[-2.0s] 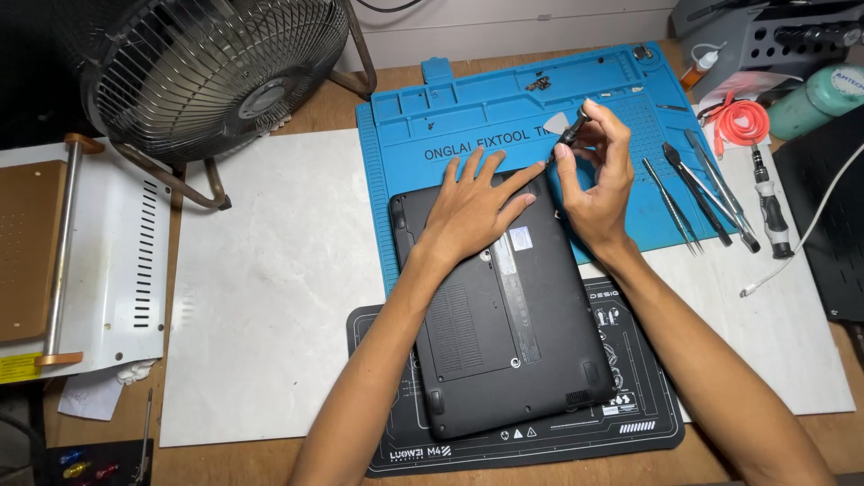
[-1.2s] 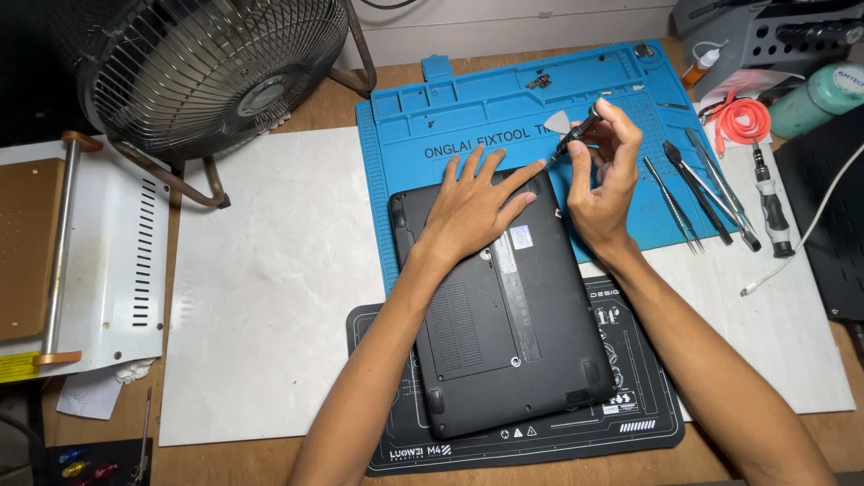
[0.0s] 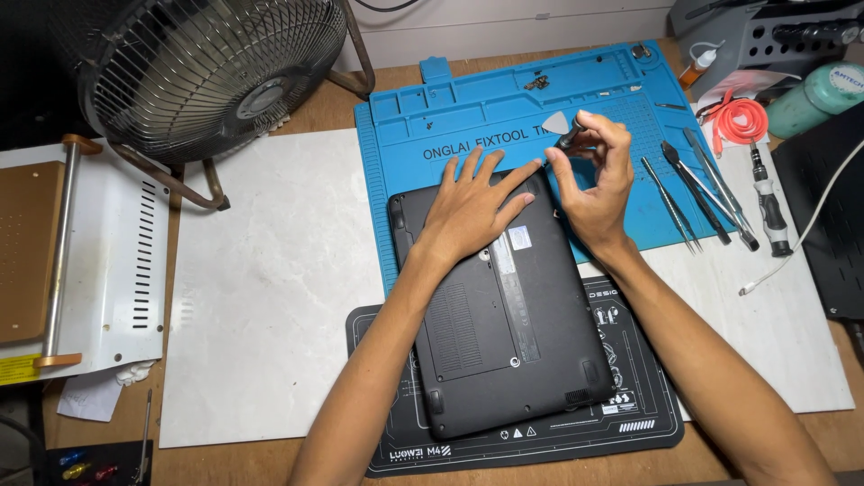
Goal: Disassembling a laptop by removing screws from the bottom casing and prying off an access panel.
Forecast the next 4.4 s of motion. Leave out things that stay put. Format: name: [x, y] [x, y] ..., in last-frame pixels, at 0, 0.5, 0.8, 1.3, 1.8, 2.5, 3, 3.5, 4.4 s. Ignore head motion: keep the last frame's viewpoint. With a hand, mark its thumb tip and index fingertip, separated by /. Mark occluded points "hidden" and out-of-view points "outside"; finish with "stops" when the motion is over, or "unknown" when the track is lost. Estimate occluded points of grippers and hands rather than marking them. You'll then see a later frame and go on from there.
black precision screwdriver: [567, 138] [569, 135] [567, 135] [571, 137] [572, 148] [550, 156] [553, 155] [533, 160] [409, 293]
left hand: [530, 198]/[536, 166] [531, 198]/[537, 167] [531, 197]/[537, 166] [529, 198]/[534, 166] [521, 185]/[524, 160] [514, 180]/[514, 179] [518, 182]/[521, 174] [485, 174]/[498, 181] [389, 296]/[407, 292]
right hand: [555, 149]/[587, 111] [555, 147]/[589, 103] [561, 147]/[587, 107] [569, 144]/[605, 102] [561, 157]/[614, 127] [544, 167]/[589, 130] [546, 165]/[593, 131] [532, 170]/[579, 130] [421, 304]/[412, 275]

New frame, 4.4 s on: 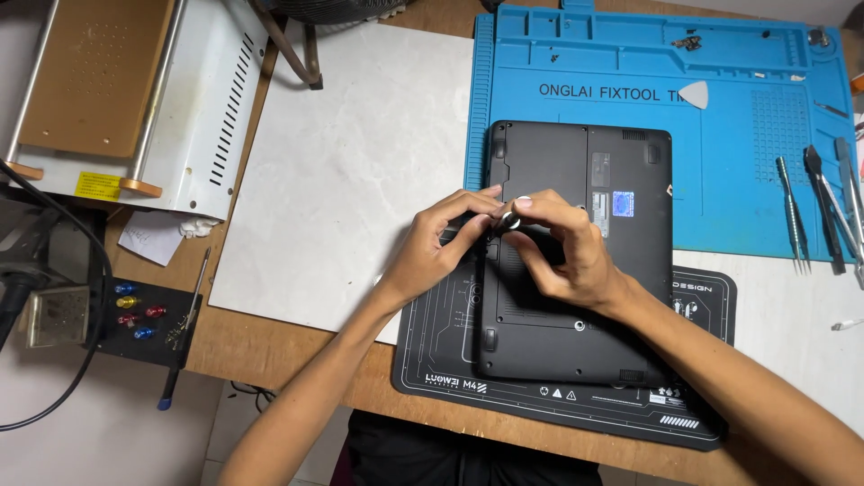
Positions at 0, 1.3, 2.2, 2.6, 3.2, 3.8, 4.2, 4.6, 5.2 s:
black precision screwdriver: [505, 223] [500, 224] [502, 225] [500, 227] [491, 229] [542, 77] [532, 86] [531, 89] [523, 98]
left hand: [489, 218]/[508, 219] [495, 226]/[508, 221] [495, 227]/[506, 224] [493, 227]/[502, 228] [490, 219]/[498, 227] [489, 107]/[507, 107] [489, 116]/[509, 113] stops
right hand: [509, 238]/[519, 203] [501, 233]/[506, 203] [499, 238]/[508, 212] [494, 243]/[504, 214] [489, 250]/[489, 224] [536, 94]/[564, 40] [520, 101]/[545, 53] [518, 104]/[547, 56] [506, 112]/[534, 71]

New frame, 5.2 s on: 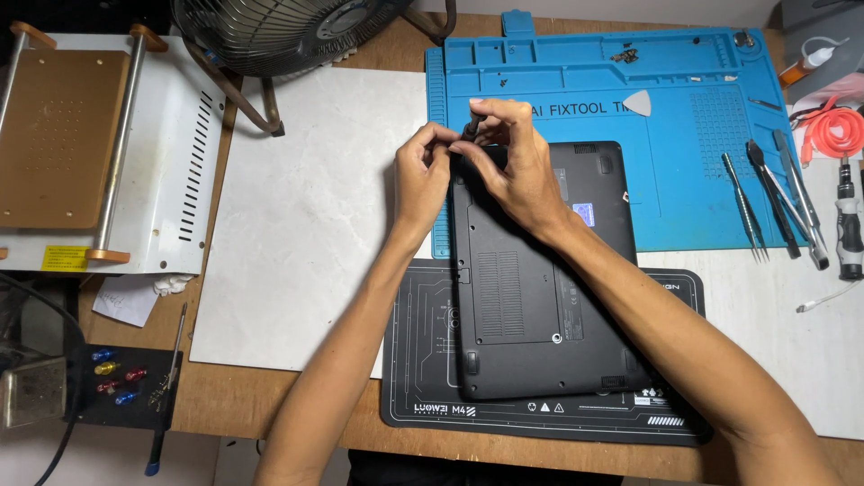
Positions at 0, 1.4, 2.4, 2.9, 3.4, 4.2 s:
black precision screwdriver: [471, 130] [482, 211] [485, 215] [561, 146] [549, 169] [593, 128]
right hand: [458, 144]/[477, 105] [479, 224]/[482, 194] [481, 228]/[496, 203] [553, 153]/[614, 111] [538, 182]/[604, 139] [604, 117]/[641, 94]

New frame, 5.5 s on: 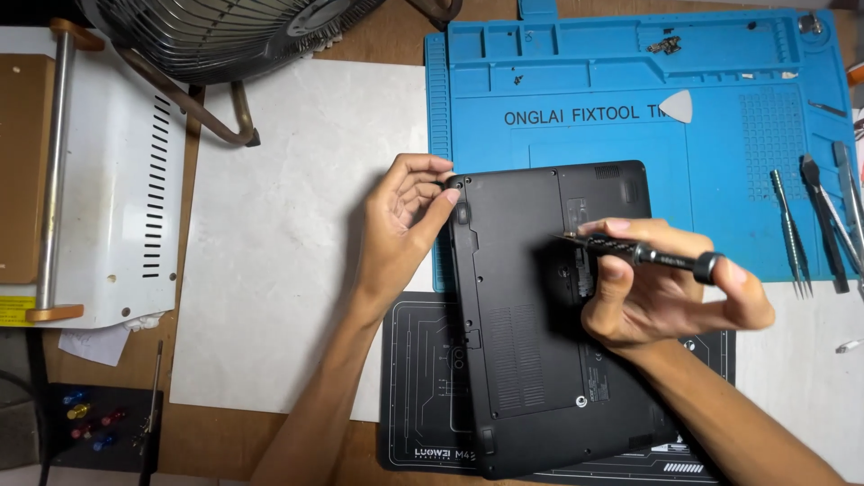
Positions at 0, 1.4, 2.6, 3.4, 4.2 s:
black laptop: [563, 316] [572, 316] [566, 328] [562, 302] [517, 272]
black precision screwdriver: [637, 252] [605, 309] [533, 178] [554, 147] [685, 233]
left hand: [454, 193]/[448, 171] [478, 201]/[465, 176] [463, 357]/[444, 294] [474, 278]/[461, 248] [528, 165]/[535, 166]
right hand: [622, 253]/[710, 275] [583, 338]/[581, 275] [532, 194]/[535, 177] [553, 154]/[562, 164] [667, 231]/[679, 264]

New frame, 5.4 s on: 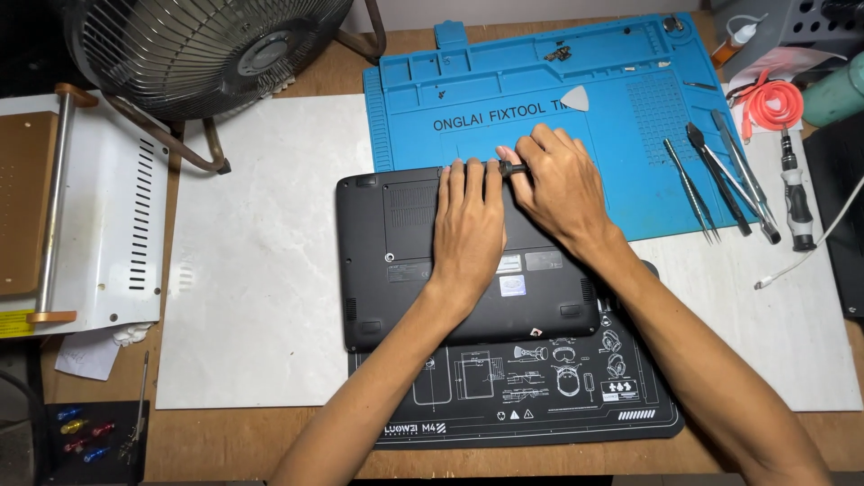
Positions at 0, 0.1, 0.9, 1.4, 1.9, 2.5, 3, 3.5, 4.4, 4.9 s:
black precision screwdriver: [513, 169] [514, 167] [517, 172] [519, 174] [513, 134] [388, 140] [390, 150] [385, 152] [382, 148] [375, 157]
left hand: [488, 208]/[492, 166] [489, 208]/[493, 167] [498, 181]/[495, 179] [494, 179]/[491, 185] [418, 150]/[424, 154] [392, 182]/[396, 170] [392, 182]/[396, 180] [394, 181]/[394, 180] [391, 177]/[390, 166] [394, 185]/[384, 161]
right hand: [503, 152]/[525, 170] [505, 147]/[527, 170] [505, 148]/[530, 175] [509, 149]/[533, 176] [483, 141]/[516, 156] [379, 156]/[383, 134] [378, 169]/[392, 151] [376, 170]/[392, 127] [373, 167]/[379, 123] [370, 178]/[373, 134]

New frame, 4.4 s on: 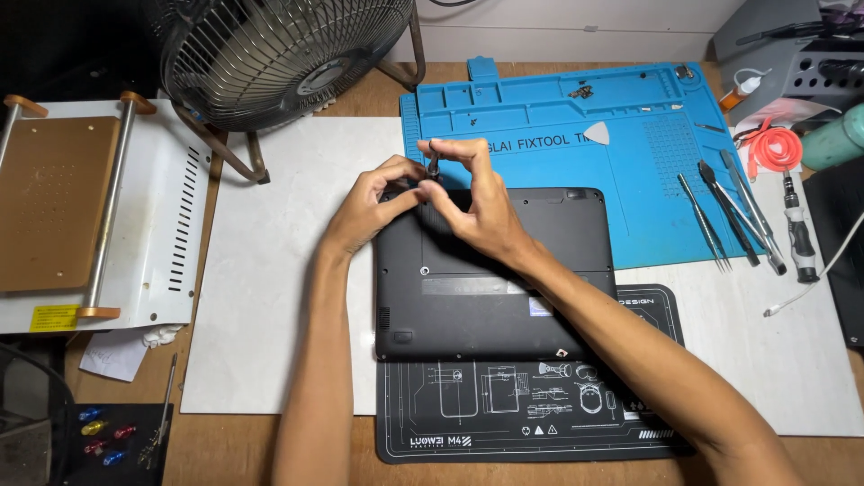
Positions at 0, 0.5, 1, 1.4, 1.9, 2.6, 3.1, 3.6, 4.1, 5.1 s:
black precision screwdriver: [432, 169] [423, 177] [424, 170] [432, 166] [449, 154] [427, 243] [433, 255] [426, 247] stops
left hand: [432, 195]/[431, 185] [432, 203]/[423, 181] [413, 204]/[428, 182] [420, 204]/[428, 188] [423, 196]/[422, 192] [421, 180]/[425, 196] [423, 181]/[426, 199] [424, 181]/[426, 199] [425, 187]/[428, 200] [424, 203]/[432, 200]
right hand: [421, 186]/[432, 146] [416, 195]/[424, 155] [419, 189]/[425, 143] [433, 180]/[438, 141] [445, 164]/[472, 118] [431, 261]/[431, 230] [429, 269]/[437, 252] [426, 265]/[428, 236] stops

